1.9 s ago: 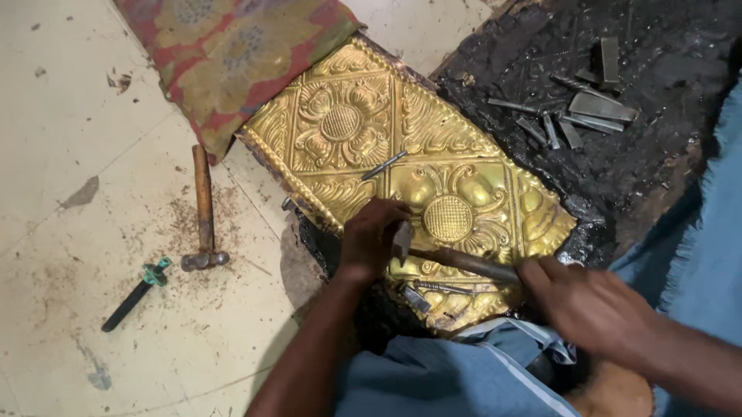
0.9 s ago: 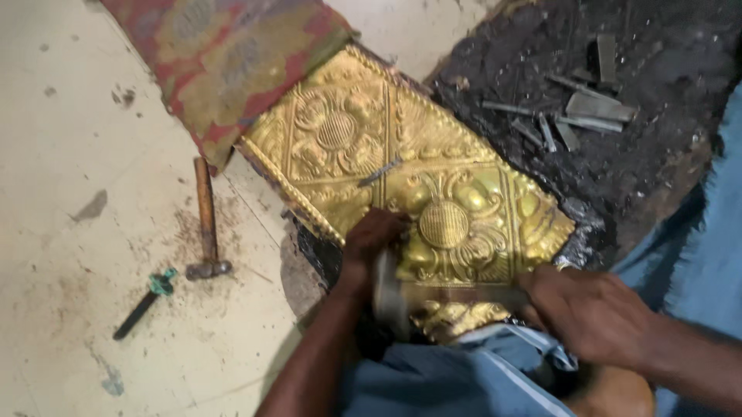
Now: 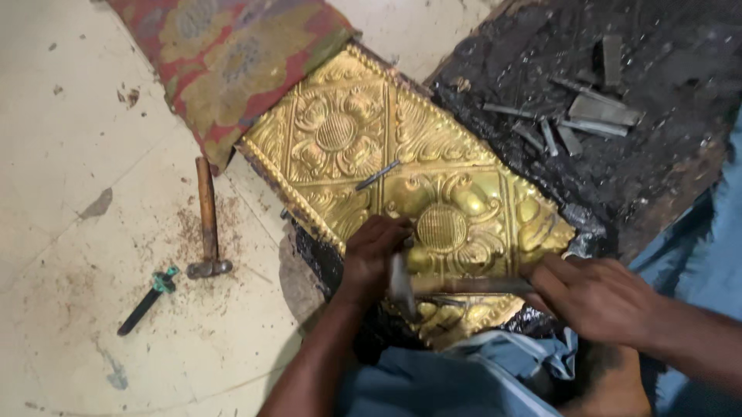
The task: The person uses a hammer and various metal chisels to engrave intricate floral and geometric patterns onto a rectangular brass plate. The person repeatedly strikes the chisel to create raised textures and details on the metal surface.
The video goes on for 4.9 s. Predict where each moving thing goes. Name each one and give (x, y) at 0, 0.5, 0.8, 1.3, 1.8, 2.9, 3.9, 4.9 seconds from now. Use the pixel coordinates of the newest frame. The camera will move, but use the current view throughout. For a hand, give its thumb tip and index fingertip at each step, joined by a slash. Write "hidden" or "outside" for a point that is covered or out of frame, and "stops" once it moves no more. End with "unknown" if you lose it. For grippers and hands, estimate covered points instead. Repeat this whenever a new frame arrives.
wooden-handled cross-peen hammer: (466, 285) (479, 260) (481, 268) (520, 259) (461, 315) (466, 298) (481, 303) (505, 265)
short steel chisel punch: (407, 241) (408, 241) (408, 242) (377, 233) (393, 240) (402, 243) (407, 246) (390, 222)
left hand: (406, 237)/(407, 233) (402, 243)/(407, 237) (399, 244)/(407, 232) (375, 234)/(376, 223) (396, 243)/(394, 231) (400, 239)/(404, 234) (401, 238)/(407, 232) (390, 224)/(388, 215)
right hand: (533, 301)/(525, 276) (560, 270)/(562, 266) (552, 264)/(546, 251) (569, 288)/(567, 248) (549, 331)/(491, 322) (566, 316)/(508, 310) (548, 304)/(550, 294) (573, 308)/(560, 272)

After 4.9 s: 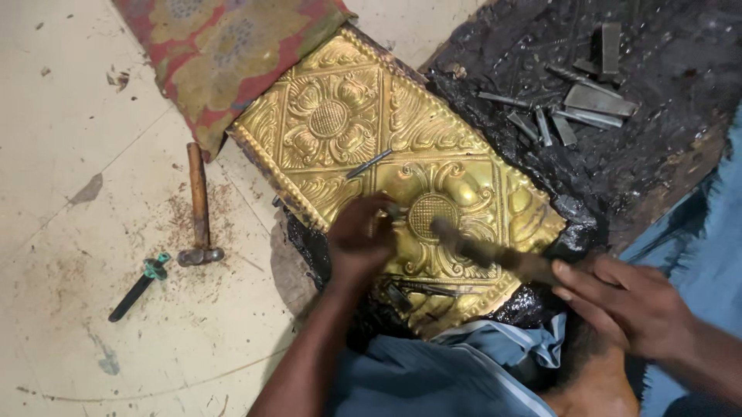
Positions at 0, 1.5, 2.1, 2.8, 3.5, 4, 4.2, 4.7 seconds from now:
wooden-handled cross-peen hammer: (504, 257) (548, 139) (444, 213) (518, 205) (426, 209) (388, 187) (389, 206) (356, 178)
short steel chisel punch: (391, 212) (401, 177) (408, 183) (355, 194) (383, 187) stops
left hand: (390, 213)/(388, 205) (404, 184)/(402, 174) (411, 189)/(412, 176) (363, 191)/(355, 172) (390, 190)/(384, 180) (380, 188)/(347, 168) (381, 184)/(343, 168) (382, 190)/(344, 177)
right hand: (569, 300)/(559, 265) (593, 280)/(605, 223) (505, 284)/(485, 236) (555, 294)/(566, 235) (506, 285)/(472, 214) (489, 245)/(436, 195) (508, 240)/(431, 208) (484, 229)/(418, 193)

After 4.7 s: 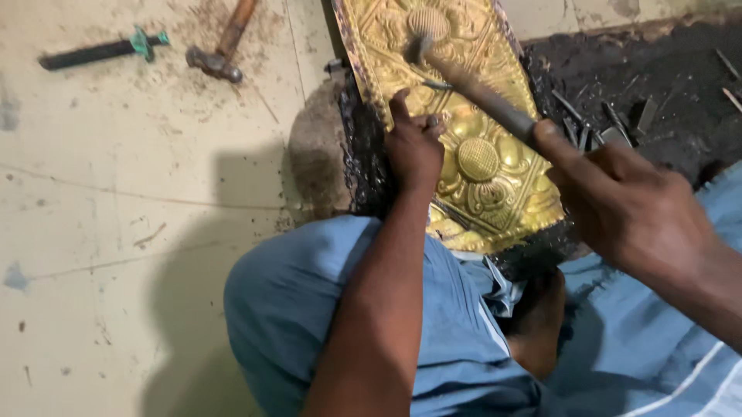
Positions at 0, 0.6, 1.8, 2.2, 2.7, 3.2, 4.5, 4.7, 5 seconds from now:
wooden-handled cross-peen hammer: (481, 95) (483, 147) (493, 166) (507, 168) (506, 159) (518, 112) (561, 239) (582, 238) (556, 251)
short steel chisel punch: (431, 123) (429, 141) (432, 144) (434, 145) (436, 146) (426, 128) (387, 103) (449, 71) (449, 95)
left hand: (430, 130)/(407, 96) (436, 130)/(406, 100) (441, 140)/(417, 101) (441, 141)/(418, 112) (440, 141)/(417, 104) (426, 132)/(400, 90) (406, 93)/(393, 75) (450, 90)/(449, 71) (454, 109)/(456, 95)
right hand: (565, 191)/(542, 135) (576, 224)/(538, 173) (579, 227)/(543, 185) (580, 215)/(559, 190) (580, 226)/(561, 189) (594, 210)/(578, 149) (561, 295)/(574, 268) (574, 306)/(593, 277) (559, 307)/(567, 276)

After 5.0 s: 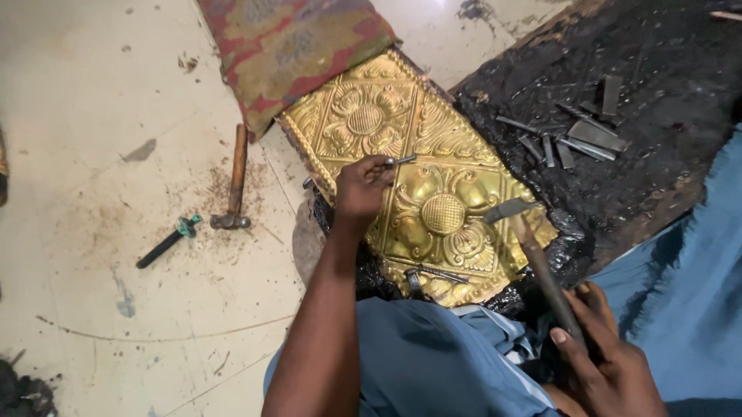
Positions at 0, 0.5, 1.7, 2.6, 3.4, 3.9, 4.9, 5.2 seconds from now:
wooden-handled cross-peen hammer: (543, 272) (494, 231) (502, 156) hidden (432, 85) (515, 138) (525, 187) (517, 174)
short steel chisel punch: (386, 164) (407, 170) (393, 160) (402, 171) (399, 174) (412, 168) (421, 172) (428, 172)
left hand: (394, 174)/(394, 161) (402, 176)/(407, 166) (400, 167)/(399, 159) (407, 175)/(403, 173) (401, 176)/(398, 181) (414, 173)/(409, 178) (425, 183)/(421, 176) (425, 179)/(423, 183)
right hand: (561, 335)/(566, 296) (510, 291)/(519, 255) (522, 228)/(530, 178) (508, 114)/(500, 81) (483, 129)/(471, 101) (553, 185)/(551, 155) (516, 191)/(513, 173) (530, 211)/(528, 203)

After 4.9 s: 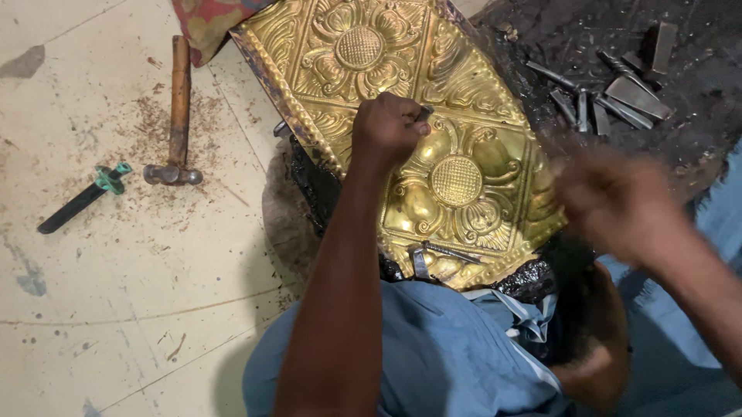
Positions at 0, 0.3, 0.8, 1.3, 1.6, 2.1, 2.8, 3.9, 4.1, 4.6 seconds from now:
wooden-handled cross-peen hammer: (574, 145) (566, 127) (571, 147) (514, 185) (477, 198) (525, 181) (503, 121) (596, 94) (589, 215) (571, 238)
short steel chisel punch: (422, 114) (431, 114) (433, 117) (434, 130) (427, 140) (414, 97) (414, 110) (347, 73) (339, 80) (408, 121)
left hand: (427, 128)/(421, 118) (427, 123)/(423, 127) (430, 125)/(421, 117) (425, 125)/(414, 118) (421, 124)/(415, 120) (412, 101)/(408, 105) (422, 120)/(418, 114) (359, 75)/(357, 89) (352, 81)/(354, 82) (403, 117)/(412, 111)
right hand: (565, 151)/(556, 124) (580, 178)/(573, 165) (529, 239)/(549, 204) (513, 259)/(535, 224) (492, 267)/(513, 235) (513, 260)/(533, 227) (538, 174)/(537, 134) (625, 156)/(620, 113) (629, 265)/(613, 237) (597, 279)/(577, 260)

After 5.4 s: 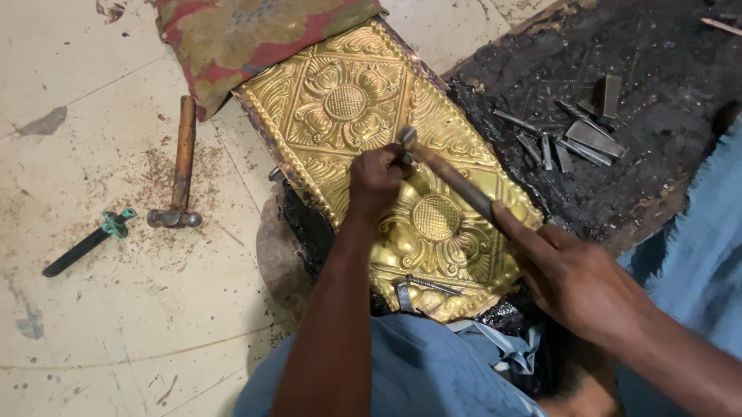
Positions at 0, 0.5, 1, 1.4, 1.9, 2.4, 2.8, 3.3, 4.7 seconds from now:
wooden-handled cross-peen hammer: (461, 188) (470, 199) (507, 203) (514, 193) (526, 202) (501, 203) (478, 212) (565, 276) (553, 270)
short steel chisel punch: (405, 160) (410, 164) (416, 161) (405, 163) (415, 162) (415, 160) (415, 166) (288, 112) (343, 137)
left hand: (397, 160)/(415, 158) (405, 164)/(413, 159) (417, 161)/(413, 160) (410, 162)/(413, 153) (417, 161)/(417, 157) (419, 161)/(416, 153) (414, 157)/(417, 159) (304, 106)/(301, 107) (406, 266)/(391, 239)
right hand: (515, 262)/(499, 203) (529, 274)/(524, 215) (536, 267)/(544, 232) (545, 260)/(557, 222) (534, 261)/(546, 230) (519, 264)/(523, 228) (509, 268)/(513, 232) (599, 330)/(590, 309) (576, 314)/(568, 283)

